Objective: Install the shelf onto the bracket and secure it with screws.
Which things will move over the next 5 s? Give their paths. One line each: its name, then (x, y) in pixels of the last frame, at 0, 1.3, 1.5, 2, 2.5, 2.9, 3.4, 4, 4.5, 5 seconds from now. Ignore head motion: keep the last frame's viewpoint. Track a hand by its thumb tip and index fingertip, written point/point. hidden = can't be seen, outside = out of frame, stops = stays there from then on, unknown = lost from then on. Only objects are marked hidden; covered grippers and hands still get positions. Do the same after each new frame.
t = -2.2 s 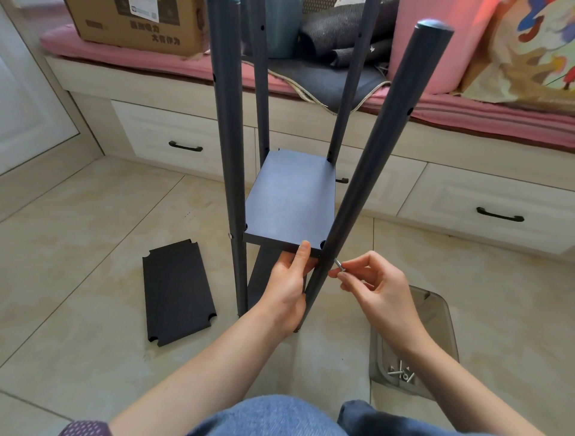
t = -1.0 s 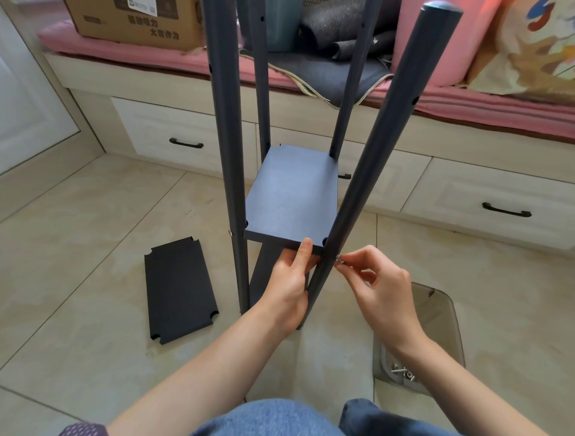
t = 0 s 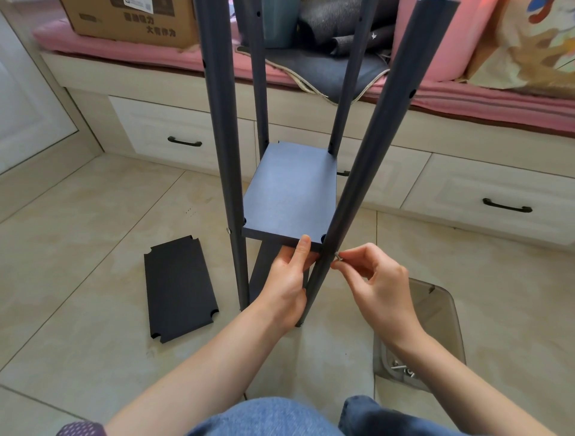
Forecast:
left hand: (308, 236)/(317, 237) (308, 235)/(319, 238) (309, 235)/(319, 239) (308, 235)/(317, 238) (309, 235)/(318, 237) (308, 235)/(318, 239) (302, 236)/(315, 239) (297, 236)/(309, 239) stops
right hand: (334, 264)/(340, 260) (341, 269)/(342, 262) (340, 269)/(342, 262) (338, 267)/(338, 259) (336, 268)/(339, 261) (332, 267)/(336, 241) (327, 268)/(324, 241) (321, 260)/(318, 241) (322, 258)/(316, 244) (319, 258)/(313, 247)

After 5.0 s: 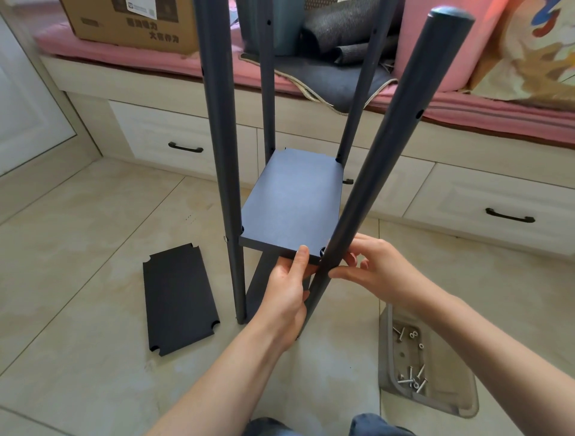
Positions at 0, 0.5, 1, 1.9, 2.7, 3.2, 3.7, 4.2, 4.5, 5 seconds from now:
black metal shelf rack: (295, 201) (295, 200) (292, 199) (294, 202) (293, 197) (296, 196) (302, 195) (309, 197) (315, 201) (331, 209)
left hand: (305, 247)/(319, 253) (306, 245)/(319, 250) (305, 243)/(318, 254) (306, 250)/(315, 250) (321, 277)/(311, 242) (338, 263)/(331, 224) (336, 272)/(328, 225) (329, 271)/(318, 241) (335, 271)/(322, 242) (353, 275)/(329, 236)
right hand: (329, 273)/(322, 262) (327, 272)/(325, 254) (329, 270)/(329, 252) (327, 274)/(325, 234) (325, 272)/(316, 235) (338, 218)/(316, 237) (331, 230)/(314, 237) (400, 293)/(388, 298) (417, 343)/(410, 345) (391, 349)/(390, 346)

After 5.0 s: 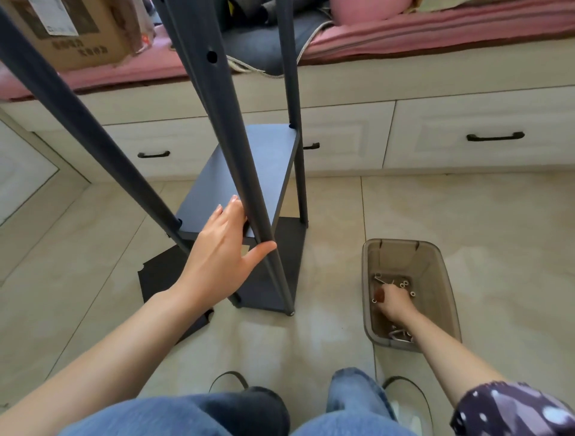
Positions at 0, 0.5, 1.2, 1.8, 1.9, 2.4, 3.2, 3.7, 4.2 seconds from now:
black metal shelf rack: (243, 180) (243, 178) (233, 177) (205, 179) (194, 186) (167, 223) (171, 259) (171, 270) (175, 272)
left hand: (276, 240)/(256, 207) (276, 241)/(257, 210) (279, 232)/(263, 197) (250, 215)/(233, 182) (236, 220)/(218, 188) (179, 264)/(165, 238) (175, 310)/(169, 298) (174, 319)/(154, 353) (183, 320)/(193, 278)
right hand: (379, 303)/(378, 301) (375, 300)/(378, 301) (313, 233)/(300, 247) (270, 225)/(261, 244) (266, 225)/(259, 243) (238, 241)/(232, 259) (213, 276)/(207, 291) (211, 286)/(208, 302) (217, 285)/(217, 300)

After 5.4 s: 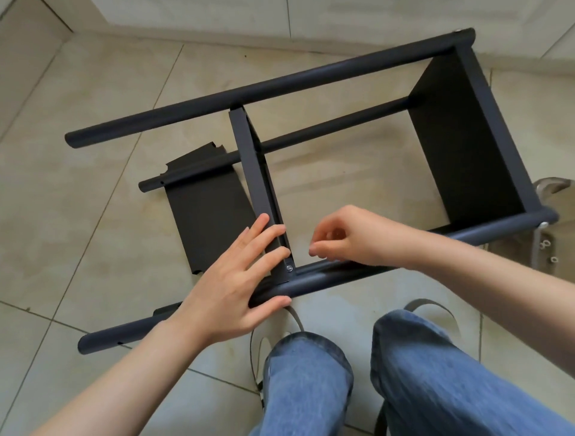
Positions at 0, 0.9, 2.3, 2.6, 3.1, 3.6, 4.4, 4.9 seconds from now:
small silver nut: (289, 268) (290, 264) (292, 259) (293, 254) hidden hidden hidden hidden
right hand: (307, 247)/(312, 254) (287, 252)/(286, 261) (299, 260)/(287, 259) (295, 252)/(286, 258) (285, 262)/(282, 263) (288, 269)/(283, 267) (289, 273)/(298, 271) (290, 271)/(298, 270)

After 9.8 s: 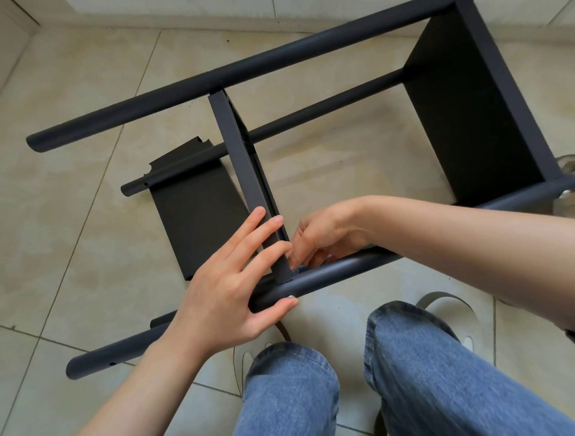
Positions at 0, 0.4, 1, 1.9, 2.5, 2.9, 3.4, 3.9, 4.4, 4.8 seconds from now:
black metal shelf rack: (252, 184) (253, 187) (255, 188) (243, 158) outside outside hidden hidden outside hidden
left hand: (295, 291)/(285, 244) (296, 293)/(282, 228) (217, 307)/(215, 278) (163, 255)/(151, 254) unknown
right hand: (288, 270)/(291, 270) (296, 264)/(306, 273) (327, 277)/(315, 273) (350, 231)/(313, 211) (386, 147)/(367, 110) (493, 186)/(521, 128) (471, 208)/(508, 153) (520, 175)/(501, 163) outside outside

